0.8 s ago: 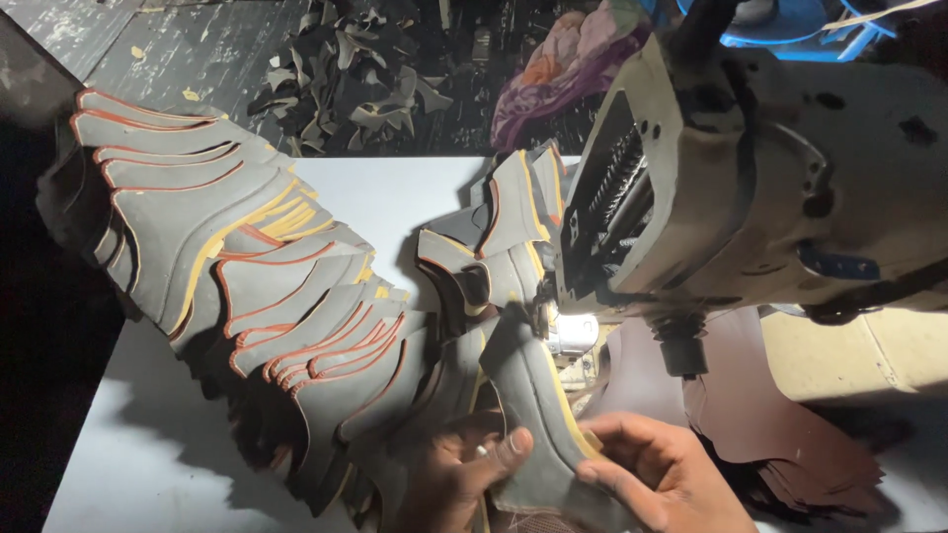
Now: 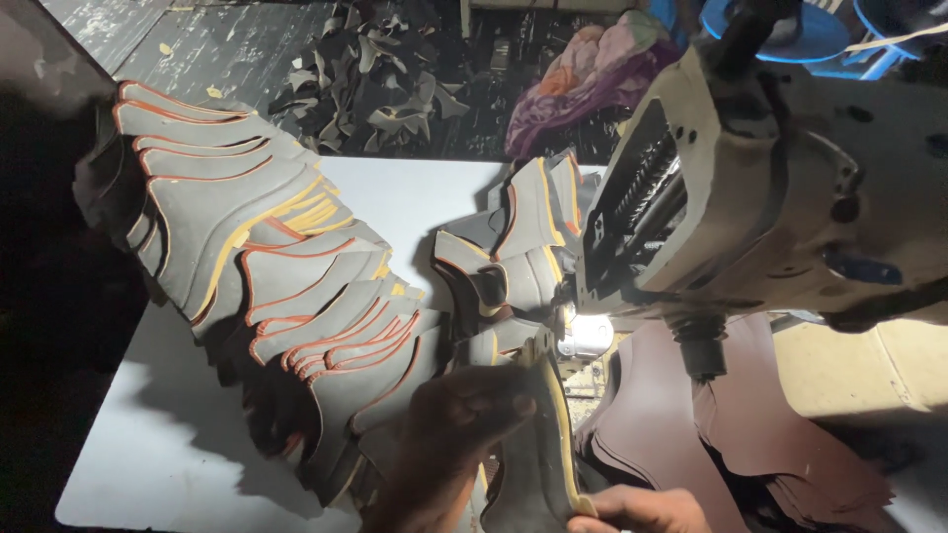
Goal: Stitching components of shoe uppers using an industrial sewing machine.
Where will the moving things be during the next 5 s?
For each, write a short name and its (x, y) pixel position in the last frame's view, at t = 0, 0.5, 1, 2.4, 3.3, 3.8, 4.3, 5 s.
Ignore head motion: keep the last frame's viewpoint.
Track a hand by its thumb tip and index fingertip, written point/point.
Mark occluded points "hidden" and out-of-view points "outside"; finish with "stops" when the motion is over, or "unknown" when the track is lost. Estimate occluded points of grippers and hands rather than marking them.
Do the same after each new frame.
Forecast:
gray shoe panel with yellow trim: (533, 452) (527, 433) (527, 420) (520, 256) (513, 247) stops
brown shoe lining piece: (763, 422) (763, 422) (763, 422) (763, 422) (763, 422) (770, 396) (744, 405) (708, 420)
left hand: (522, 410)/(527, 381) (540, 378)/(546, 360) (534, 337)/(546, 312) (530, 344)/(535, 321) (472, 435)/(449, 396) (466, 410)/(449, 400) (457, 397)/(441, 388) (424, 404)/(443, 389)

